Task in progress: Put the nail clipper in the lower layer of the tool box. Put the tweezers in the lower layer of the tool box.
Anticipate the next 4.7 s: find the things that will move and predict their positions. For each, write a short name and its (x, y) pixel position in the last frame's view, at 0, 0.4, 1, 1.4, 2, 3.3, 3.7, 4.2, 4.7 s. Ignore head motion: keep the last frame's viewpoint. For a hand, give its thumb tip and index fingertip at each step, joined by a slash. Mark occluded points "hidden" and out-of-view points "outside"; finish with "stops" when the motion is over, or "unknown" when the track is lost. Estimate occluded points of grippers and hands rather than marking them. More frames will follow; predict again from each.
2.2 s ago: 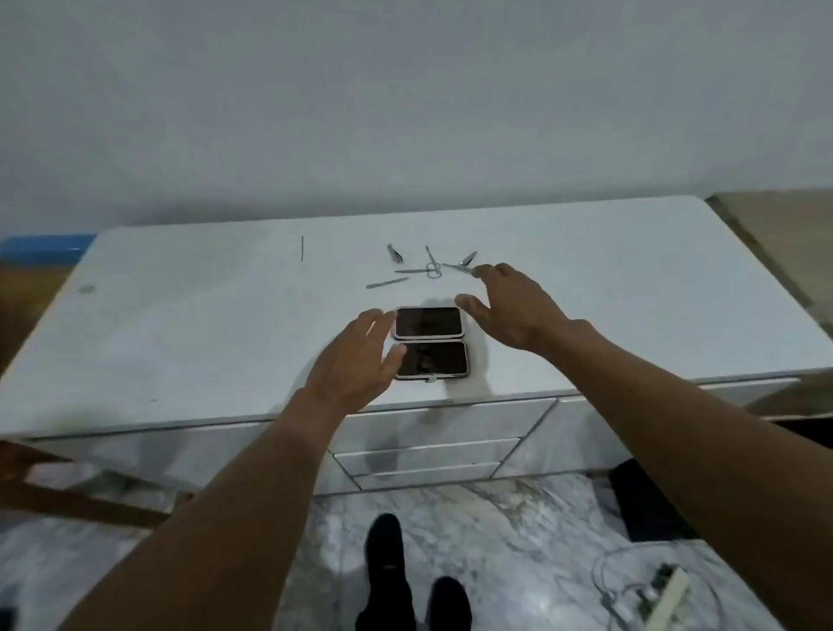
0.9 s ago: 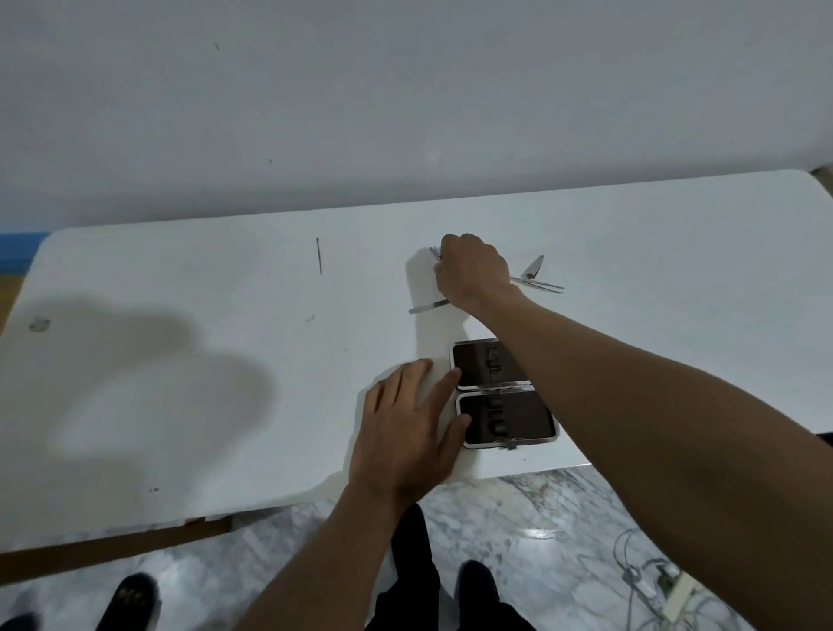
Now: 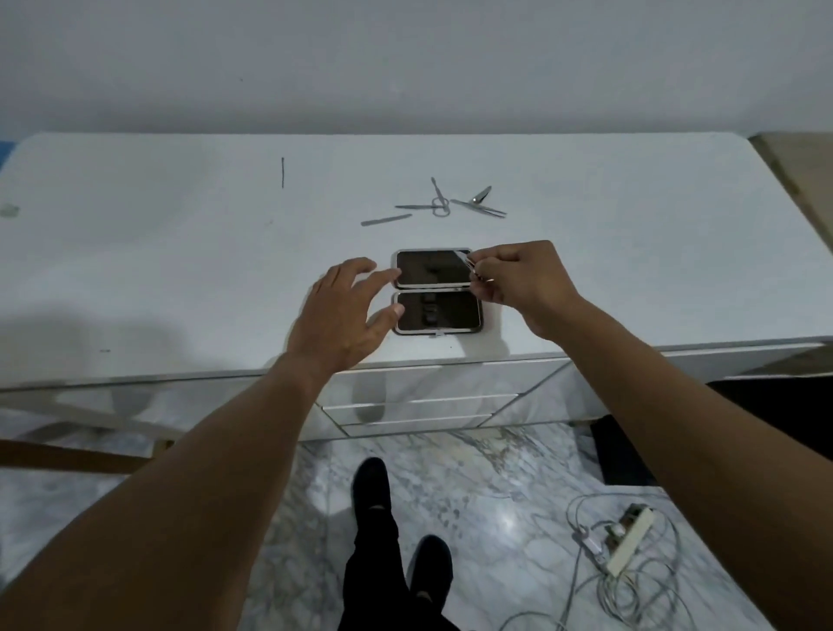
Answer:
silver nail clipper: (466, 261) (452, 289) (452, 313) (451, 317) (426, 321) stops
slanted silver nail clipper: (480, 195) (480, 195) (480, 195) (480, 195) (480, 195) hidden hidden (460, 297) (454, 297)
right hand: (481, 271)/(469, 271) (455, 288)/(458, 286) (462, 307)/(457, 302) (464, 312)/(451, 311) (447, 316)/(436, 315) (494, 193)/(488, 187) (476, 203)/(477, 196) (471, 300)/(468, 289) (473, 297)/(460, 294)

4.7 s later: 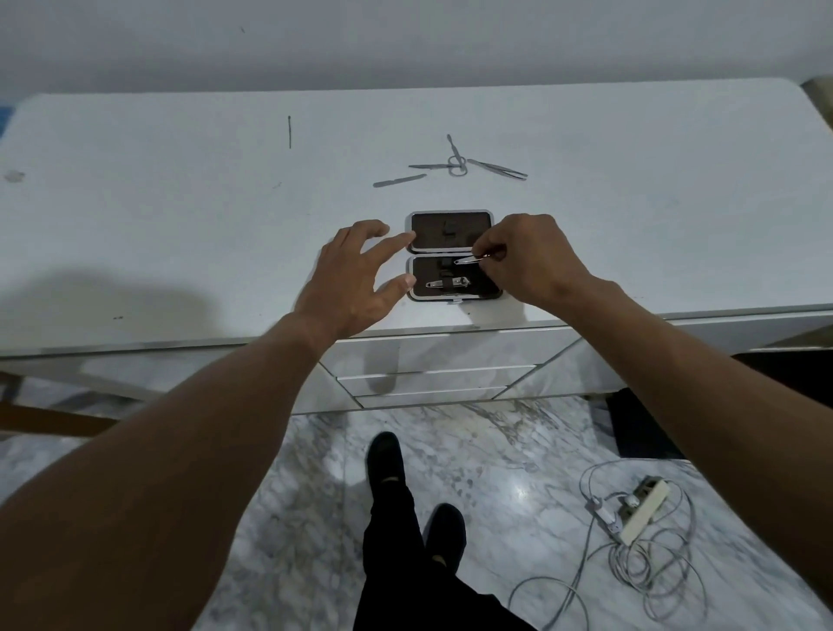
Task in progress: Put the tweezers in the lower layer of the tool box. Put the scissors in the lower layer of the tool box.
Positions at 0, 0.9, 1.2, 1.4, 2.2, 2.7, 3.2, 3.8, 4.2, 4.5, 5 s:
slanted silver nail clipper: (471, 260) (442, 264) stops
small silver scissors: (444, 167) (444, 167) (444, 167) (444, 167) (440, 157) (430, 157) (477, 246) (496, 272) (478, 272) (458, 273) (455, 274)
right hand: (492, 260)/(478, 257) (460, 263)/(451, 258) (473, 218)/(473, 216) (484, 184)/(481, 189) (468, 157)/(467, 141) (450, 163)/(449, 169) (505, 252)/(507, 252) (526, 272)/(539, 256) (504, 268)/(510, 249) (488, 270)/(496, 256) (486, 267)/(487, 266)

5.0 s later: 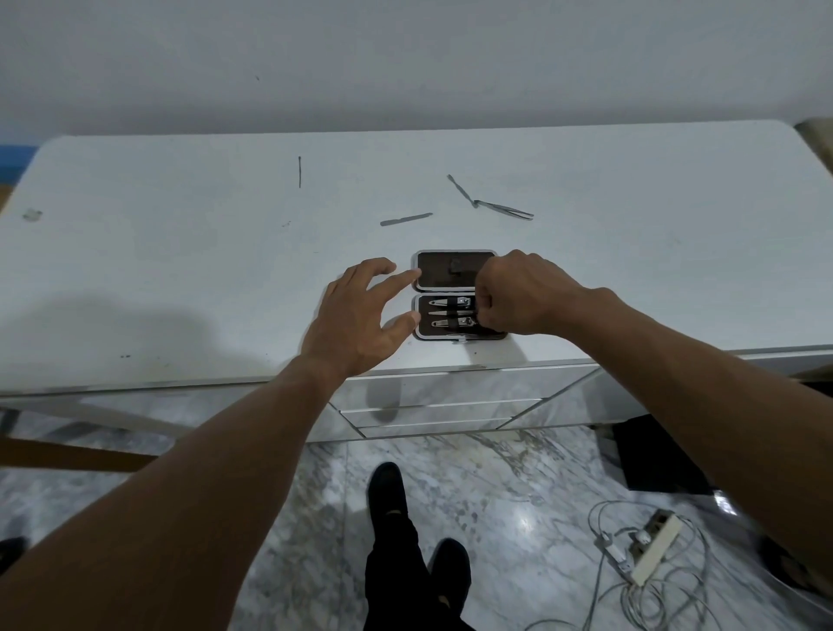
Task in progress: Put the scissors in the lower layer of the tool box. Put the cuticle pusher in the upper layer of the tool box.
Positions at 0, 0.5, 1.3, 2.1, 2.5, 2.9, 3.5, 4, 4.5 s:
silver tweezers: (505, 209) (505, 209) (505, 209) (487, 199) (480, 195) (478, 222) (475, 266) (474, 264) (462, 269)
right hand: (493, 306)/(494, 305) (488, 302)/(486, 306) (487, 291)/(486, 298) (484, 198)/(478, 191) (501, 206)/(497, 194) (500, 241)/(486, 238) (485, 267)/(480, 263) (484, 267)/(477, 263) (467, 273)/(462, 269)

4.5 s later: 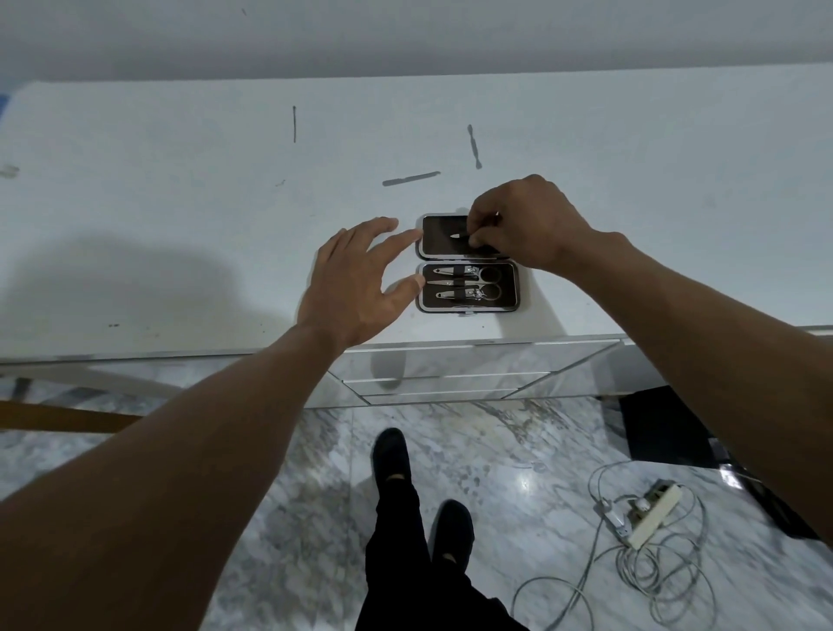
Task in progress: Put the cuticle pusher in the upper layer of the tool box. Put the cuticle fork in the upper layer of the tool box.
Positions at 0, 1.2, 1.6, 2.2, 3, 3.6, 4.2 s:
right hand: (476, 239)/(471, 235) (482, 239)/(470, 235) (482, 236)/(472, 234) (462, 192)/(463, 191) (421, 157)/(419, 151) (423, 170)/(420, 153) (433, 181)/(428, 169)

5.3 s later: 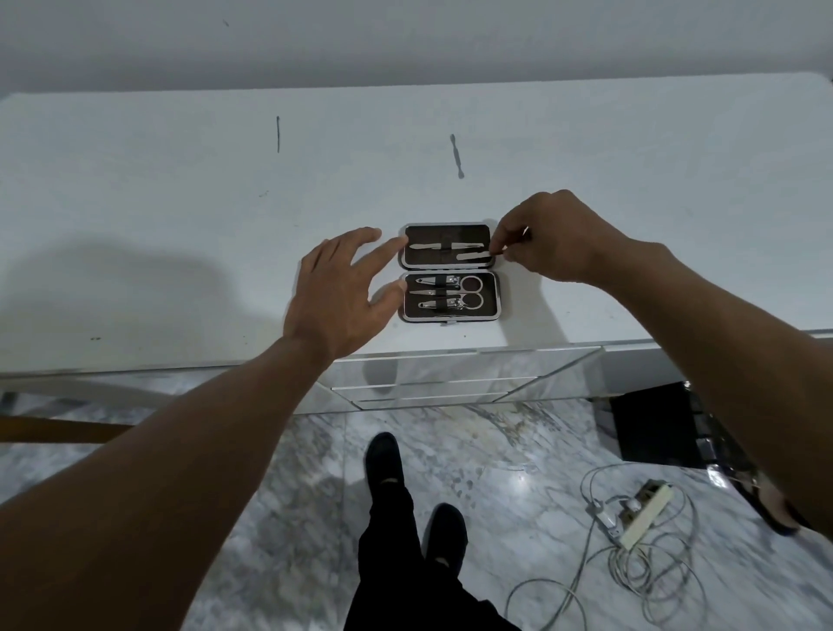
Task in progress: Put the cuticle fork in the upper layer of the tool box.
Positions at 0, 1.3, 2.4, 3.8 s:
flat metal nail file: (482, 255) (477, 256) (451, 257) (439, 257)
right hand: (517, 248)/(493, 249) (513, 250)/(487, 255) (490, 252)/(468, 254) (476, 210)/(461, 213)

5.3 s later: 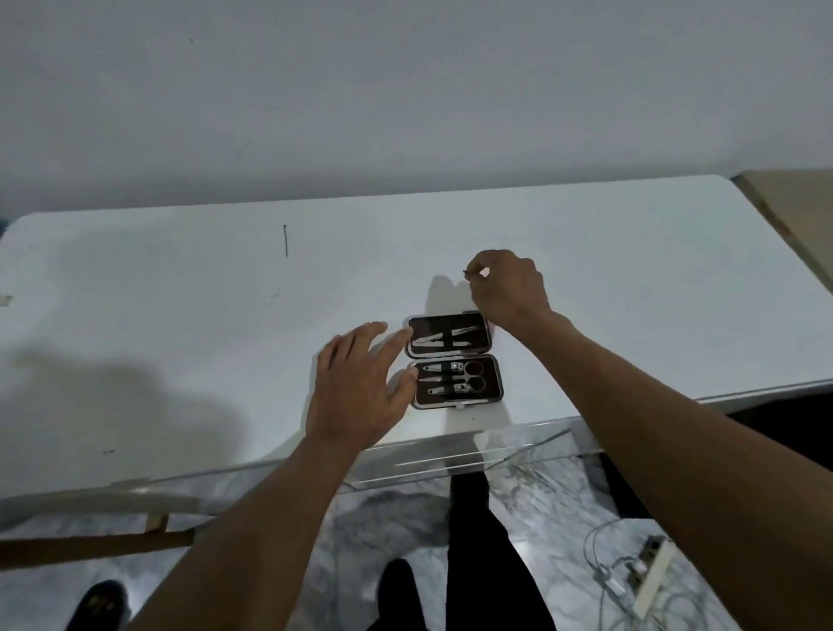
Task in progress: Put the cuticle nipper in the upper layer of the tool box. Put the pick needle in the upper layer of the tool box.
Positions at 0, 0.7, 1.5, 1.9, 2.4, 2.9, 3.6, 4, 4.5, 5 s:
double-ended metal cuticle pusher: (472, 273) (477, 313) (463, 318) (467, 320) (471, 322) (443, 322) (434, 327) stops
right hand: (484, 276)/(467, 274) (502, 317)/(487, 318) (488, 321)/(472, 324) (494, 318)/(476, 320) (497, 316)/(479, 319) (477, 318)/(461, 323) (478, 310)/(466, 310) (419, 285)/(411, 283) (306, 258)/(294, 252) (307, 235)/(295, 233)

